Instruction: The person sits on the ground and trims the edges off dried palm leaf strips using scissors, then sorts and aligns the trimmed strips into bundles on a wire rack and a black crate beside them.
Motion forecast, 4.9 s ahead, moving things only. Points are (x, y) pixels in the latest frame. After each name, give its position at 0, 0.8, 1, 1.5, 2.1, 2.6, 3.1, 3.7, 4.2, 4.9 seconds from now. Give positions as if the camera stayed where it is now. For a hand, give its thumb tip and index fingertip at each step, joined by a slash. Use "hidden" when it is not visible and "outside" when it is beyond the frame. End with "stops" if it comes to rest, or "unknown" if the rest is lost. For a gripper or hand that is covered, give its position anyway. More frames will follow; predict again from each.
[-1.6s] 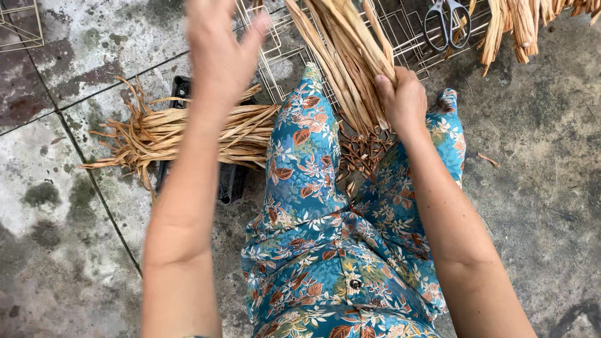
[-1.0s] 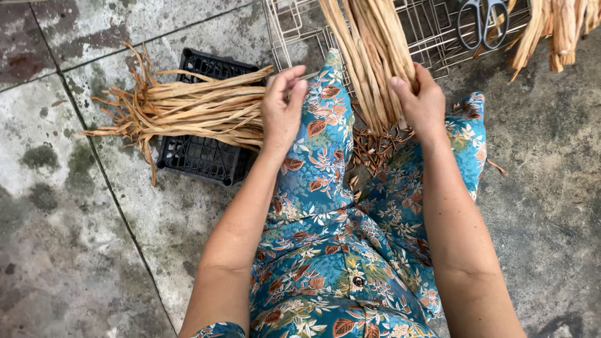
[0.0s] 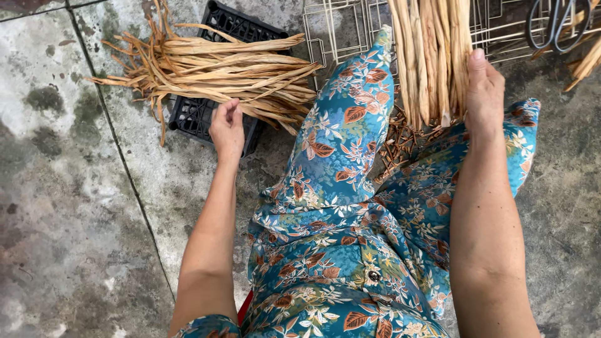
bunch of dried palm leaf strips: hidden (230, 71) (232, 52) (316, 87) (379, 152) (377, 161) (383, 160) (389, 162) (385, 158) (396, 143)
left hand: (240, 104)/(237, 96) (241, 84)/(235, 69) (233, 69)/(224, 61) (293, 133)/(294, 117) (381, 185)/(387, 130) (384, 189)/(389, 145) (395, 187)/(395, 143) (398, 186)/(404, 142) (388, 185)/(387, 152) (297, 174)/(301, 156)
right hand: (478, 52)/(460, 57) (495, 62)/(478, 62) (509, 64)/(492, 62) (441, 135)/(447, 90) (478, 179)/(504, 97) (521, 203)/(506, 109) (473, 175)/(479, 128) (420, 162)/(445, 147) (414, 176)/(446, 138) (507, 178)/(510, 158)

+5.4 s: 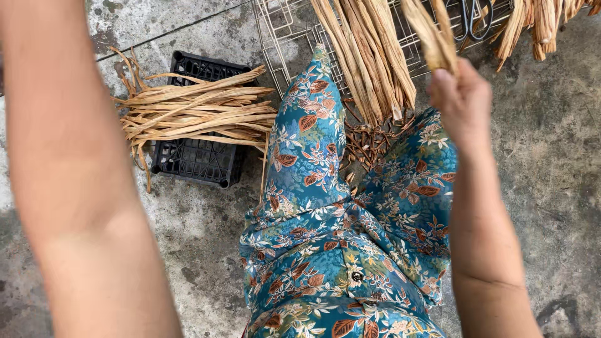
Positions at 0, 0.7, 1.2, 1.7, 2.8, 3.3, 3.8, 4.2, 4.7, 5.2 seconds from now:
bunch of dried palm leaf strips: (427, 30) (386, 49) hidden hidden hidden hidden hidden hidden hidden hidden
bunch of dried palm leaf strips: hidden hidden hidden hidden (193, 103) (194, 103) (213, 76) (339, 129) (350, 157) (331, 173)
single thin dried palm leaf strip: (264, 169) (264, 169) (264, 169) (268, 151) hidden hidden hidden hidden hidden hidden
right hand: (439, 73)/(432, 71) (385, 93)/(405, 68) (413, 76)/(426, 62) (414, 73)/(419, 67) (420, 73)/(418, 69) (423, 74)/(423, 70) (375, 113)/(374, 100) (344, 156)/(348, 144) (359, 176)/(366, 171) (431, 165)/(441, 129)

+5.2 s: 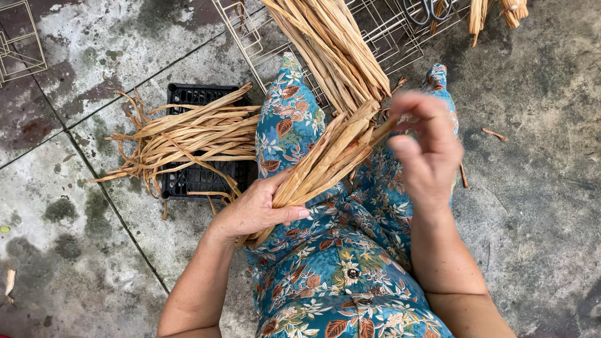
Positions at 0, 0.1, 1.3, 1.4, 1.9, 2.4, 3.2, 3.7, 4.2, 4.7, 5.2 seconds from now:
bunch of dried palm leaf strips: (315, 169) (319, 178) (316, 174) (319, 173) (318, 176) (308, 186) (386, 13) (348, 25) (365, 27) hidden hidden
left hand: (307, 216)/(312, 175) (311, 220)/(317, 175) (312, 203)/(324, 178) (317, 205)/(327, 177) (329, 208)/(333, 158) (323, 209)/(326, 181) unknown
right hand: (386, 143)/(396, 108) (404, 156)/(400, 90) (391, 132)/(373, 104) (392, 130)/(370, 101) (403, 147)/(371, 100) (329, 194)/(302, 154) (385, 53)/(392, 42) (356, 70)/(384, 42) (370, 59)/(386, 25) (392, 38)/(403, 24) (394, 36)/(396, 30)

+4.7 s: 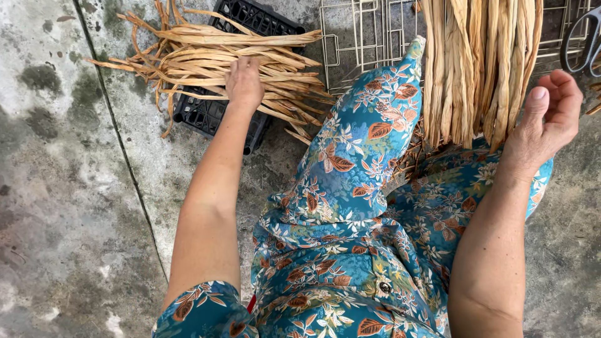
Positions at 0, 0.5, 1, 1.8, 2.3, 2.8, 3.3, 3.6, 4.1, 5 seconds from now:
bunch of dried palm leaf strips: hidden (239, 83) (237, 67) (395, 188) (413, 208) (400, 208) (399, 212) (417, 220) (369, 225) (500, 44)
left hand: (260, 80)/(261, 56) (254, 92)/(256, 79) (249, 82)/(234, 66) (381, 221)/(391, 197) (395, 235)/(400, 192) (388, 244)/(395, 197) (388, 246)/(401, 201) (394, 236)/(410, 190) (363, 254)/(367, 224) outside
right hand: (537, 88)/(553, 74) (542, 87)/(542, 78) (563, 106)/(568, 92) (457, 201)/(466, 180) (445, 234)/(488, 227) (588, 325)/(586, 213) (593, 302)/(519, 186) (576, 299)/(510, 181) (404, 234)/(406, 213) (473, 109)/(515, 96)

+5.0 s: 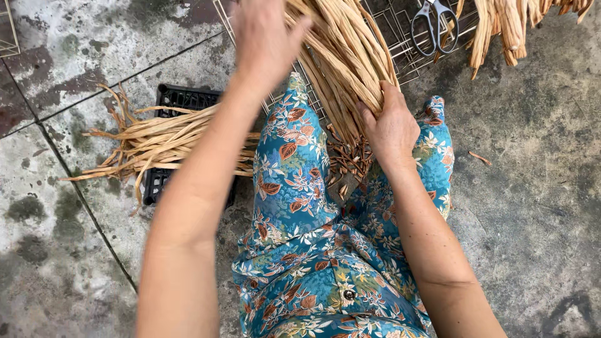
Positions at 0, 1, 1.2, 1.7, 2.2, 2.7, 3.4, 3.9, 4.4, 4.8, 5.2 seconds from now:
bunch of dried palm leaf strips: hidden hidden hidden (182, 126) (193, 135) (188, 115) (316, 194) (322, 206) (323, 213) (306, 225) (281, 81)
left hand: (304, 21)/outside (209, 123)/(205, 117) (185, 140)/(174, 133) (187, 127)/(182, 98) (196, 142)/(190, 131) (201, 152)/(203, 149) (309, 228)/(321, 206) (318, 232)/(334, 204) (322, 228)/(332, 213) (318, 244)/(325, 218) (173, 129)/(193, 99)
right hand: (360, 103)/(385, 83) (398, 91)/(414, 73) (392, 91)/(404, 78) (390, 89)/(396, 82) (390, 91)/(394, 85) (373, 118)/(374, 108) (437, 183)/(420, 112) (460, 196)/(429, 117) (384, 208)/(355, 138) (339, 215)/(326, 193) (406, 129)/(413, 120)

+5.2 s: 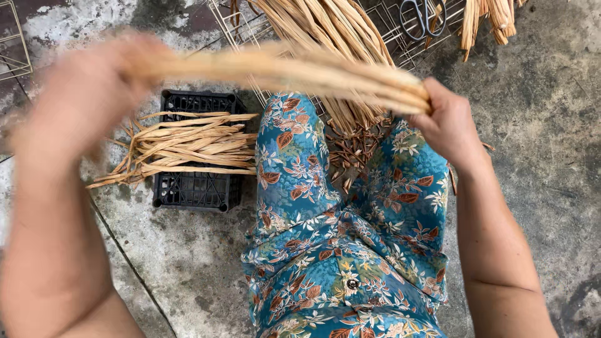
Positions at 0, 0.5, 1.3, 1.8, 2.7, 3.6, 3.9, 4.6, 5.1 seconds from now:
bunch of dried palm leaf strips: (277, 69) (350, 34) hidden hidden hidden hidden hidden hidden hidden
bunch of dried palm leaf strips: hidden hidden hidden (188, 127) (188, 125) (5, 115) outside (325, 180) (315, 183)
right hand: (401, 110)/(408, 101) (361, 70)/(384, 57) (387, 69)/(398, 51) (398, 66)/(400, 62) (405, 64)/(401, 64) (403, 91)/(399, 86) (393, 96)/(389, 91) (399, 128)/(381, 93) (403, 158)/(390, 103)

